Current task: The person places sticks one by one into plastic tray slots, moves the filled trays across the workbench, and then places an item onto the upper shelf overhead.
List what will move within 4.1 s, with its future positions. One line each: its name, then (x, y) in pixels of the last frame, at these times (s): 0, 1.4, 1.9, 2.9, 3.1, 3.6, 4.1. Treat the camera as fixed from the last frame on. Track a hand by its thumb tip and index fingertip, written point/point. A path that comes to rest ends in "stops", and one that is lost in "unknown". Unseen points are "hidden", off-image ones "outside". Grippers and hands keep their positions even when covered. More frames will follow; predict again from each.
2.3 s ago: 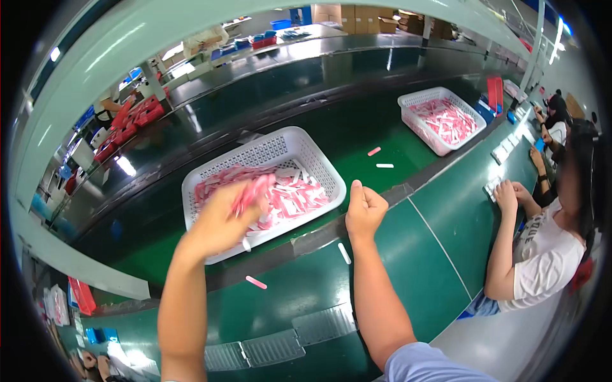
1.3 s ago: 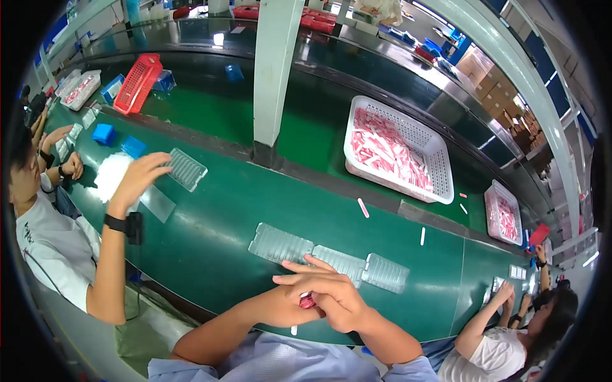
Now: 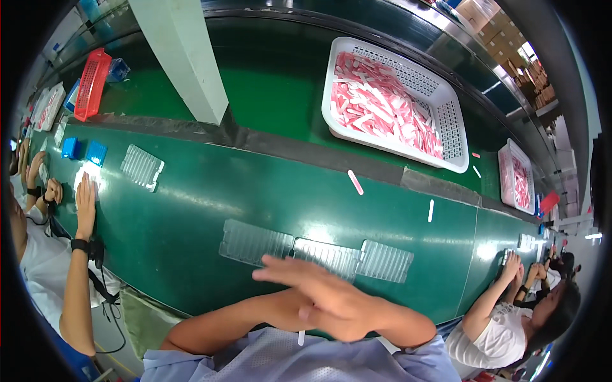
bunch of pink and white sticks: hidden (302, 280) (310, 291) (305, 297) (303, 295) (307, 290) (296, 285)
left hand: (342, 312)/(344, 298) (327, 287)/(323, 290) (329, 302)/(325, 304) (327, 299)/(334, 297) (323, 300)/(328, 295) (327, 299)/(331, 295) (313, 292)/(318, 281)
right hand: (302, 308)/(272, 271) (300, 325)/(312, 264) (302, 327)/(308, 273) (303, 317)/(306, 285) (299, 315)/(304, 281) (305, 310)/(317, 274) (318, 301)/(321, 269)

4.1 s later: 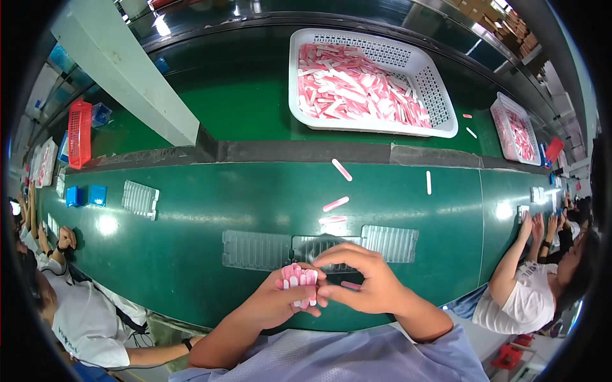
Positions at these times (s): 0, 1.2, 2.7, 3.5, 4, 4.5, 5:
bunch of pink and white sticks: (298, 284) (270, 286) (269, 285) (270, 285) (271, 282) (272, 280) (281, 284)
pink and white stick: hidden (302, 241) (305, 255) (308, 249) stops
pink and white stick: hidden hidden hidden (326, 259) (313, 258) stops
left hand: (316, 288)/(321, 276) (293, 297)/(298, 285) (286, 287)/(289, 283) (285, 284)/(287, 281) (283, 280)/(286, 277) (284, 279)/(286, 276) (297, 284)/(299, 281)
right hand: (321, 296)/(318, 264) (302, 287)/(298, 277) (321, 273)/(314, 262) (329, 257)/(329, 258) (313, 265)/(314, 249) (328, 264)/(332, 263) (314, 282)/(313, 273)

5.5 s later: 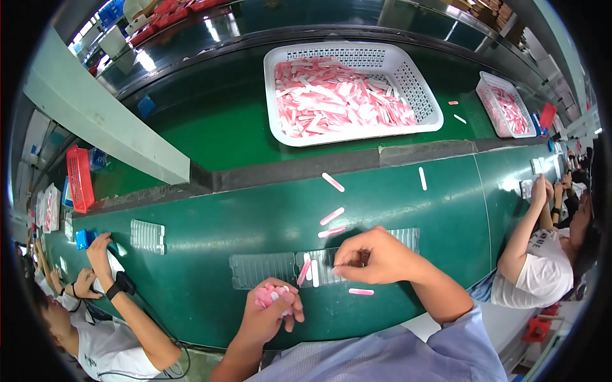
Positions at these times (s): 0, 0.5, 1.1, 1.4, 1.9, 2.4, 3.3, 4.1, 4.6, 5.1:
bunch of pink and white sticks: (274, 297) (264, 295) (263, 296) (263, 296) (285, 287) (305, 280) (296, 299) (276, 292) (280, 293) (284, 304)
pink and white stick: (304, 273) (304, 273) (304, 273) (304, 267) (316, 276) (321, 268) stops
pink and white stick: (337, 268) (320, 261) (322, 268) hidden hidden hidden hidden (329, 266) stops
left hand: (291, 295)/(293, 291) (282, 292)/(283, 288) (281, 293)/(281, 289) (282, 293)/(282, 291) (304, 284)/(307, 283) (312, 277)/(303, 276) (307, 301)/(311, 271) (300, 295)/(303, 279) (296, 295)/(299, 287) (306, 311)/(309, 299)
right hand: (342, 268)/(342, 265) (328, 260)/(319, 238) (325, 265)/(328, 242) (313, 261)/(319, 245) (321, 268)/(323, 271) (341, 265)/(342, 261) (335, 288)/(328, 271) (347, 283)/(340, 267) (366, 298)/(374, 297) (366, 297)/(376, 285)

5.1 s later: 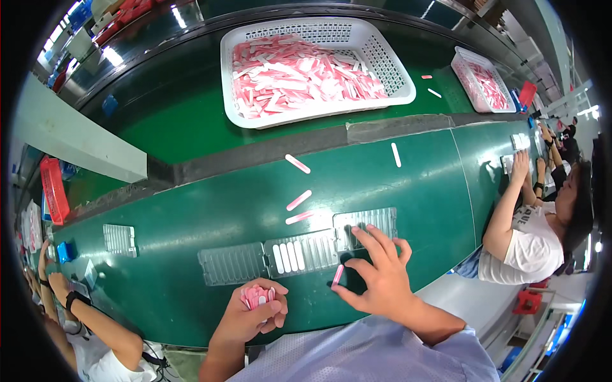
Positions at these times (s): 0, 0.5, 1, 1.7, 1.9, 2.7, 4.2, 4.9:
bunch of pink and white sticks: (257, 298) (268, 295) (263, 294) (270, 292) (269, 292) (268, 293) (278, 296) (269, 292)
pink and white stick: (338, 276) (333, 274) (311, 253) (308, 250) stops
left hand: (280, 304)/(283, 291) (284, 300)/(293, 283) (279, 299)/(284, 280) (286, 295)/(295, 282) (283, 295)/(294, 280) (286, 299)/(295, 279) (301, 298)/(293, 270) (294, 293)/(293, 282)
right hand: (344, 284)/(352, 271) (341, 274)/(342, 271) (316, 247)/(303, 226) (320, 245)/(323, 244) (309, 243)/(311, 236) (333, 265)/(327, 248) (304, 289)/(301, 285) (303, 288)/(303, 285)

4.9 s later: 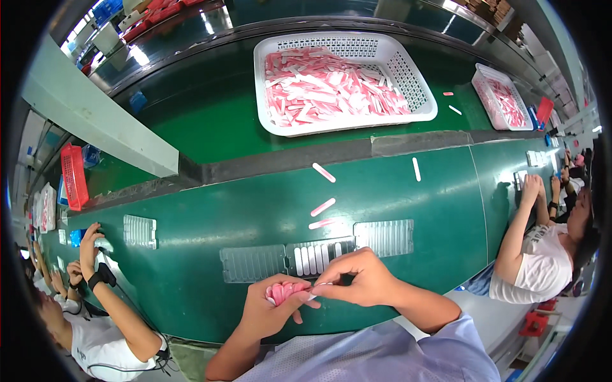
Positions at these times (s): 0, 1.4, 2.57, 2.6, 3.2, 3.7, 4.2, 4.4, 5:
bunch of pink and white sticks: (286, 293) (287, 290) (295, 291) (294, 291) (291, 290) (310, 295) (320, 294) (316, 296) (311, 296)
pink and white stick: (320, 287) (340, 255) stops
pink and white stick: hidden (310, 291) (321, 285) (325, 280) (345, 257) stops
pink and white stick: hidden hidden hidden hidden hidden (333, 295) (347, 291) (374, 259) (377, 242)
left hand: (310, 296)/(310, 285) (303, 297)/(309, 292) (306, 293)/(312, 294) (309, 293)/(312, 295) (302, 291)/(310, 292) (323, 300)/(329, 299) (332, 298)/(339, 298) (329, 299)/(335, 298) (324, 300)/(330, 300)
right hand: (320, 291)/(320, 288) (322, 296)/(311, 278) (334, 273)/(331, 268) (339, 266)/(335, 262) (351, 279)/(349, 261) (372, 256)/(374, 245) (357, 283)/(358, 278) (372, 268)/(374, 264) (378, 261)/(381, 252)

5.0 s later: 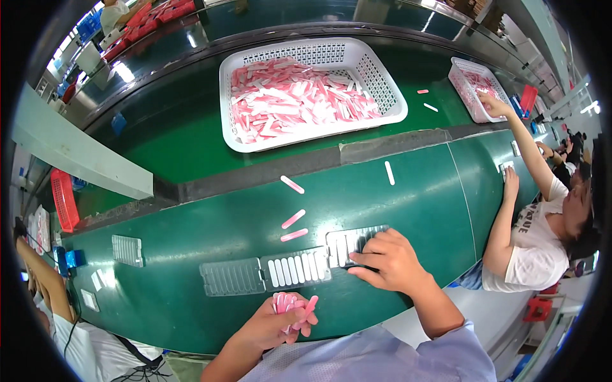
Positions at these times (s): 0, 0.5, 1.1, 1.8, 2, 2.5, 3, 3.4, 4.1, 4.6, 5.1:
pink and white stick: (311, 305) (318, 300) (348, 242) (360, 260) (358, 257) (359, 252) (354, 245) stops
pink and white stick: hidden hidden hidden hidden hidden (309, 303) (325, 300) (357, 244) stops
pink and white stick: hidden hidden hidden hidden hidden hidden hidden hidden (336, 273) (368, 239) (365, 242)
left hand: (302, 309)/(309, 309) (307, 307)/(315, 307) (303, 307)/(309, 306) (297, 306)/(304, 306) (301, 306)/(307, 306) (300, 307)/(306, 307) (316, 305)/(322, 305) (297, 306)/(304, 305) (315, 307)/(321, 307) (300, 302)/(309, 299) (300, 297)/(314, 290)
right hand: (355, 268)/(357, 259) (326, 300)/(325, 292) (356, 241)/(356, 239) (360, 247)/(359, 225) (356, 245)/(362, 215) (353, 256)/(359, 212) (333, 311)/(327, 296) (365, 247)/(363, 246) (354, 270)/(352, 266) (375, 239)/(370, 234) (370, 247)/(370, 227)

